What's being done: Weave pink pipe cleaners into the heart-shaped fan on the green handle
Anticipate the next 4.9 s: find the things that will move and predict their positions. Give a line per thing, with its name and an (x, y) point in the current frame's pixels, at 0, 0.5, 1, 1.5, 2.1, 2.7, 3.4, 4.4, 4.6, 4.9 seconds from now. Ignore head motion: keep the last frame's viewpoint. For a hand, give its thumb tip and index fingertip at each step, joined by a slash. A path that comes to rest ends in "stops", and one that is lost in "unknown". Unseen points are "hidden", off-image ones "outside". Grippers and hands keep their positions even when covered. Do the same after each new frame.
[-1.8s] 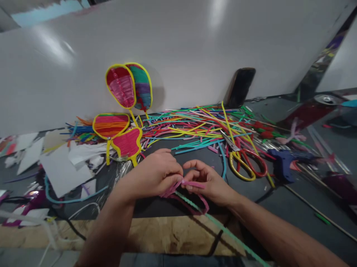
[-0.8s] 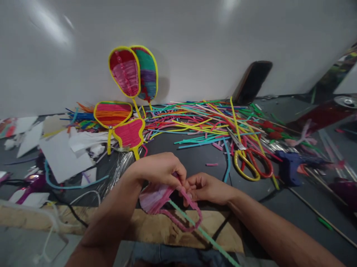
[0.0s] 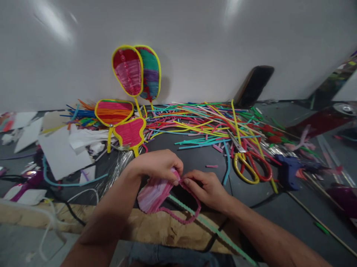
pink heart-shaped pipe cleaner fan with green handle: (165, 195) (168, 194) (168, 195) (168, 192) (170, 190) (167, 189) (168, 190) (169, 190) (170, 189) (173, 189)
left hand: (176, 184)/(180, 181) (179, 181)/(183, 185) (178, 182)/(182, 187) (175, 178)/(178, 183) (178, 175)/(181, 179) (175, 175)/(176, 177) (178, 174)/(179, 177) (181, 175)/(181, 178) (180, 174)/(180, 177) (183, 176)/(183, 179)
right hand: (185, 181)/(181, 185) (189, 176)/(187, 177) (184, 190)/(185, 190) (189, 174)/(186, 181) (186, 177)/(187, 183) (189, 177)/(186, 181) (186, 191)/(187, 190) (186, 181)/(186, 162) (190, 171)/(190, 175) (190, 173)/(185, 169)

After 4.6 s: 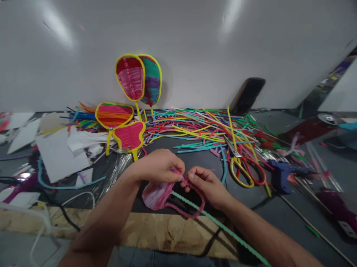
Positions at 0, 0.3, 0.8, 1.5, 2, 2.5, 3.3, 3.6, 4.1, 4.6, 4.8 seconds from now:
left hand: (178, 177)/(179, 180) (182, 179)/(181, 182) (179, 172)/(179, 174) (186, 175)/(184, 180) (181, 172)/(181, 180) (185, 176)/(182, 184) (182, 174)/(179, 181) (183, 173)/(183, 179) (180, 169)/(179, 175) (184, 176)/(182, 182) (185, 175)/(184, 180)
right hand: (189, 174)/(188, 178) (188, 176)/(183, 172) (188, 172)/(182, 183) (190, 174)/(187, 181) (186, 187)/(182, 190) (185, 183)/(188, 187) (191, 174)/(191, 180) (191, 175)/(191, 175) (187, 178)/(185, 180) (189, 183)/(188, 181) (190, 180)/(190, 179)

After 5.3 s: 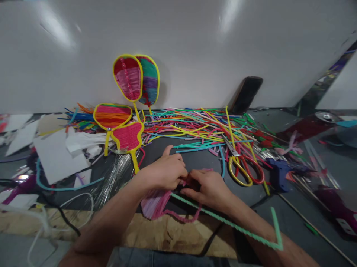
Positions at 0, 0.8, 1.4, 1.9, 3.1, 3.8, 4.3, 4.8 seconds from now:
pink heart-shaped pipe cleaner fan with green handle: (167, 196) (169, 193) (177, 191) (171, 188) (174, 186) (174, 174) (173, 174) (174, 177)
scissors with yellow and red handles: (240, 161) (240, 161) (240, 161) (240, 161) (240, 161) (242, 164) outside (341, 170)
left hand: (181, 181)/(180, 184) (182, 174)/(181, 180) (184, 177)/(185, 180) (179, 169)/(177, 175) (183, 167)/(182, 170) (157, 173)/(158, 160) (158, 175)/(156, 161) (159, 176)/(161, 168)
right hand: (182, 191)/(190, 185) (190, 177)/(192, 180) (191, 177)/(190, 183) (191, 171)/(191, 178) (186, 177)/(182, 173) (238, 163)/(242, 157) (348, 144)/(338, 146) unknown

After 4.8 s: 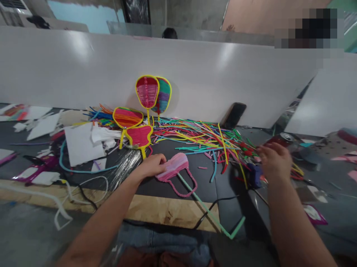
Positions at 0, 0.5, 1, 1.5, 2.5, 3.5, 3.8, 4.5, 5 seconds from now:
pink heart-shaped pipe cleaner fan with green handle: (176, 170) (181, 168) (191, 154) (188, 156) (191, 160) (191, 172) stops
left hand: (164, 168)/(165, 162) (172, 162)/(173, 155) (179, 158)/(178, 157) (176, 156)/(176, 158) (179, 165)/(179, 161) (183, 163)/(184, 165) (183, 165)/(182, 168) (184, 163)/(181, 167) (182, 163)/(179, 166)

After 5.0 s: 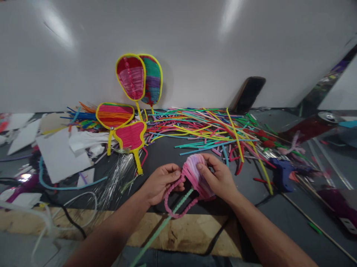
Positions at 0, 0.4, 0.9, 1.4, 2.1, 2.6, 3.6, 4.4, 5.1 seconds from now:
pink heart-shaped pipe cleaner fan with green handle: (194, 184) (194, 184) (194, 183) (196, 180) (188, 167) (186, 168) (192, 167) (192, 165) (194, 177)
left hand: (183, 172)/(180, 174) (185, 176)/(182, 177) (185, 173)/(184, 173) (189, 183)/(186, 179) (182, 170)/(181, 169) (183, 172)/(180, 172) (186, 178)/(185, 173) (183, 173)/(184, 172) (183, 179)/(184, 178)
right hand: (199, 164)/(196, 158) (198, 165)/(195, 158) (199, 164)/(196, 158) (200, 164)/(198, 156) (185, 174)/(185, 171) (188, 171)/(184, 166) (188, 175)/(187, 176) (190, 174)/(181, 170) (199, 161)/(194, 158)

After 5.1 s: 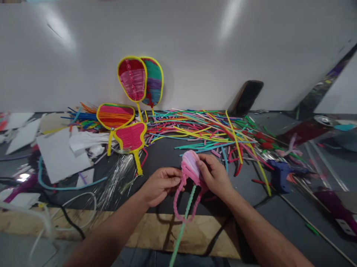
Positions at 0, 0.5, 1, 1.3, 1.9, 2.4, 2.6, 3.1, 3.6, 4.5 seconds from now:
pink heart-shaped pipe cleaner fan with green handle: (194, 178) (194, 179) (195, 177) (195, 177) (194, 178) (194, 177) (192, 178) (192, 176) (189, 170) (194, 170)
left hand: (183, 180)/(184, 178) (186, 185)/(185, 180) (185, 181)/(187, 182) (186, 181)/(186, 180) (189, 181)/(188, 174) (194, 189)/(187, 170) (191, 182)/(185, 166) (184, 173)/(185, 168) (182, 171)/(183, 171) (186, 178)/(188, 172)
right hand: (199, 162)/(194, 159) (198, 163)/(194, 160) (199, 161)/(196, 158) (199, 161)/(196, 158) (198, 162)/(195, 159) (198, 161)/(196, 159) (196, 162)/(193, 159) (200, 164)/(196, 156) (188, 177)/(186, 174) (191, 172)/(191, 156)

